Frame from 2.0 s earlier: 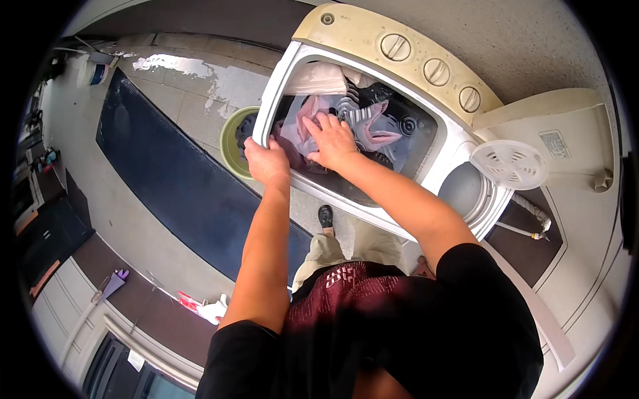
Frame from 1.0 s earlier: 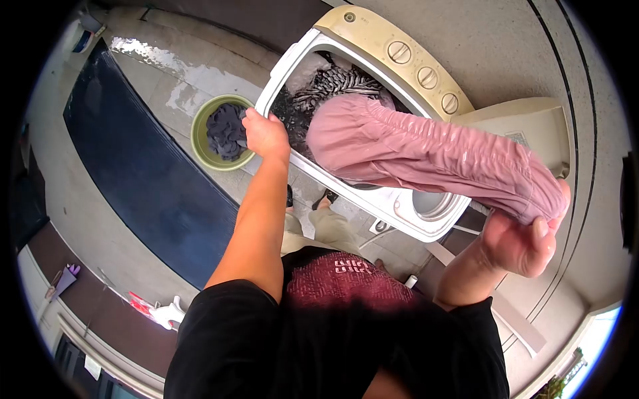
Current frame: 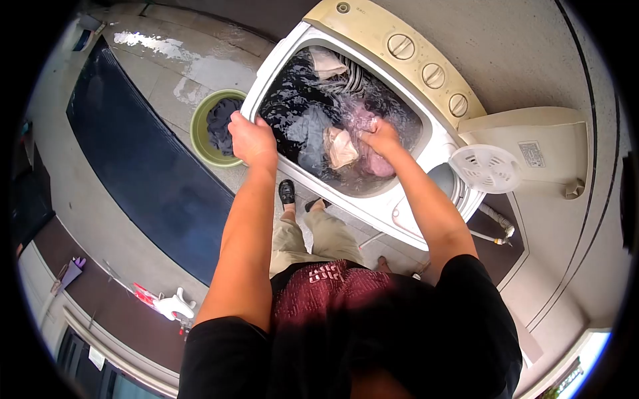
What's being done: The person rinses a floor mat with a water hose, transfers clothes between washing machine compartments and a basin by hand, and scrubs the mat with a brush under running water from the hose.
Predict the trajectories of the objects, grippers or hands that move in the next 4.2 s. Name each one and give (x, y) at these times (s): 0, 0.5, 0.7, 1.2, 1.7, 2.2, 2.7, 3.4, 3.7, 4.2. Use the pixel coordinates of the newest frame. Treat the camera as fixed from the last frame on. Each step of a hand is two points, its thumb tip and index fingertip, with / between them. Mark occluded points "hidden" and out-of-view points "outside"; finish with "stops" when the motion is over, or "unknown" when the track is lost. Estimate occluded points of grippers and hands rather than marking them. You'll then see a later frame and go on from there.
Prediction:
pink trousers: (369, 145) (490, 185) (509, 205) (367, 140) (370, 155) (457, 190) (394, 157) (410, 165) (396, 150) (408, 153)
right hand: (365, 137)/(376, 124) (584, 220)/(585, 222) unknown

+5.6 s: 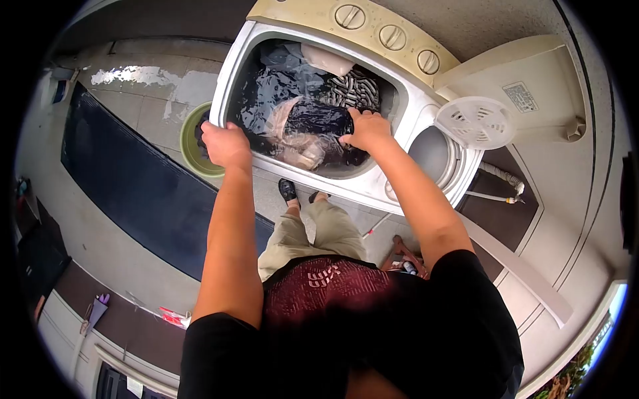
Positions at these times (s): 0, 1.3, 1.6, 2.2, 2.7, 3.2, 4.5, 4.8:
black shorts: (324, 122) (350, 94) (322, 78) (351, 109) (519, 191) (357, 137) hidden hidden
zebra-striped garment: (353, 93) (353, 93) (353, 93) (353, 93) hidden hidden (348, 131) (333, 145)
right hand: (345, 132)/(351, 117) (386, 104)/(379, 89) (326, 88)/(305, 57) (371, 108)/(370, 96) (577, 238)/(590, 202) (387, 143)/(392, 123) (329, 149)/(341, 126) (327, 151)/(333, 139)

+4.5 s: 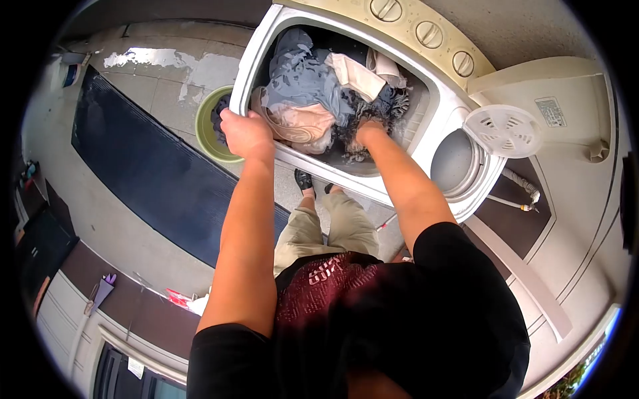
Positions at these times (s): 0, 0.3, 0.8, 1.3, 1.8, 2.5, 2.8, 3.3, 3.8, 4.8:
zebra-striped garment: (374, 125) (359, 139) (486, 210) (560, 244) hidden hidden hidden hidden hidden hidden
grey-blue garment: (302, 76) (302, 76) (302, 76) (302, 76) (302, 76) (333, 79) (343, 120) (335, 112) (339, 113) (455, 162)
right hand: (354, 142)/(367, 119) (354, 145)/(360, 133) (540, 255)/(543, 222) (586, 271)/(588, 251) (458, 154)/(457, 142) (339, 117)/(350, 106) (361, 147)/(367, 144) (357, 123)/(378, 110) (357, 134)/(356, 124) (455, 185)/(464, 174)

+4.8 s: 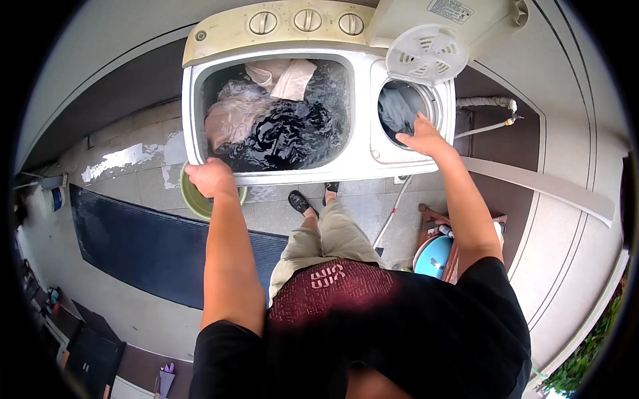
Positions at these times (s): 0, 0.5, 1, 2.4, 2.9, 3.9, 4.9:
dark navy garment: (285, 135) (273, 132) (277, 145) (385, 108) (385, 108) (385, 108) hidden
thin peach garment: (236, 115) (236, 115) (236, 115) (236, 115) (258, 132) (415, 94) hidden
cream ribbed garment: (283, 78) (283, 78) (283, 78) (283, 78) (283, 78) (283, 78) (269, 140)
right hand: (408, 129)/(412, 116) (282, 154)/(262, 123) (294, 126)/(292, 120) (316, 122)/(308, 106) (257, 147)/(261, 137) (423, 117)/(427, 110) (266, 144)/(268, 136)

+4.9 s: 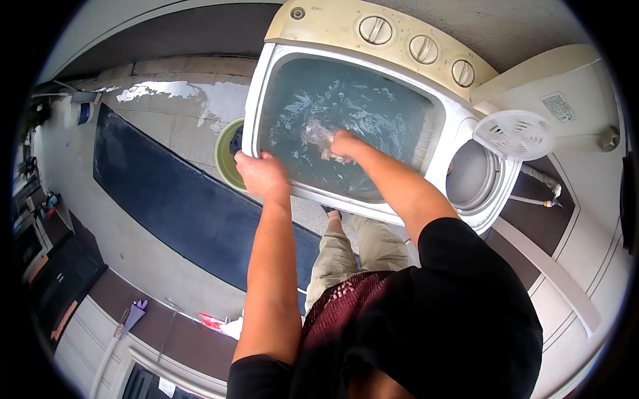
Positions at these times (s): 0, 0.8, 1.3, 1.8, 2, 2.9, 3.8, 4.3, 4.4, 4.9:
cream ribbed garment: (327, 142) (455, 170) (448, 166) (448, 166) (448, 166) (448, 166) (448, 166) hidden hidden hidden
round perforated spin cap: hidden hidden hidden (481, 308) (481, 308) (485, 307) (488, 170) (442, 157) (440, 161) (457, 171)
left hand: (261, 153)/(246, 155) (269, 157)/(251, 159) (270, 157)/(255, 160) (268, 155)/(252, 157) (257, 135)/(240, 144) (403, 276)/(406, 263) (373, 169)/(357, 162) (375, 167)/(364, 174) stops
right hand: (327, 151)/(330, 141) (469, 196)/(485, 181) (548, 139)/(561, 127) (414, 306)/(415, 301) (416, 321)/(421, 318) (474, 309)/(486, 306) (492, 197)/(490, 177) (426, 172)/(426, 162) (423, 172)/(424, 160) (467, 172)/(465, 163)

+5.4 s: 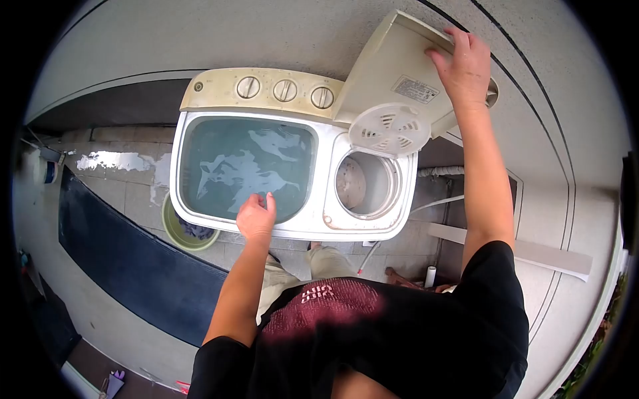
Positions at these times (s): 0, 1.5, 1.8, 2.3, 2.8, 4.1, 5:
cream spin compartment lid: (414, 80) (347, 181) stops
green plastic basin: (190, 225) (190, 225) (190, 225) (190, 225) (190, 225) (189, 213) (122, 282)
bundle of dark grey clothes: (196, 228) (196, 228) (196, 228) (196, 228) (196, 228) (183, 213) (122, 283)
left hand: (268, 195)/(261, 203) (214, 197)/(207, 200) (211, 198)/(204, 201) (208, 209)/(204, 209) (206, 221)/(208, 217) (178, 233)/(176, 232) (121, 331)/(116, 327)
right hand: (435, 52)/(449, 36) (291, 95)/(287, 89) (277, 92)/(283, 89) (168, 156)/(165, 140) (171, 148)/(191, 123) (170, 146)/(186, 131) (138, 280)/(125, 264)

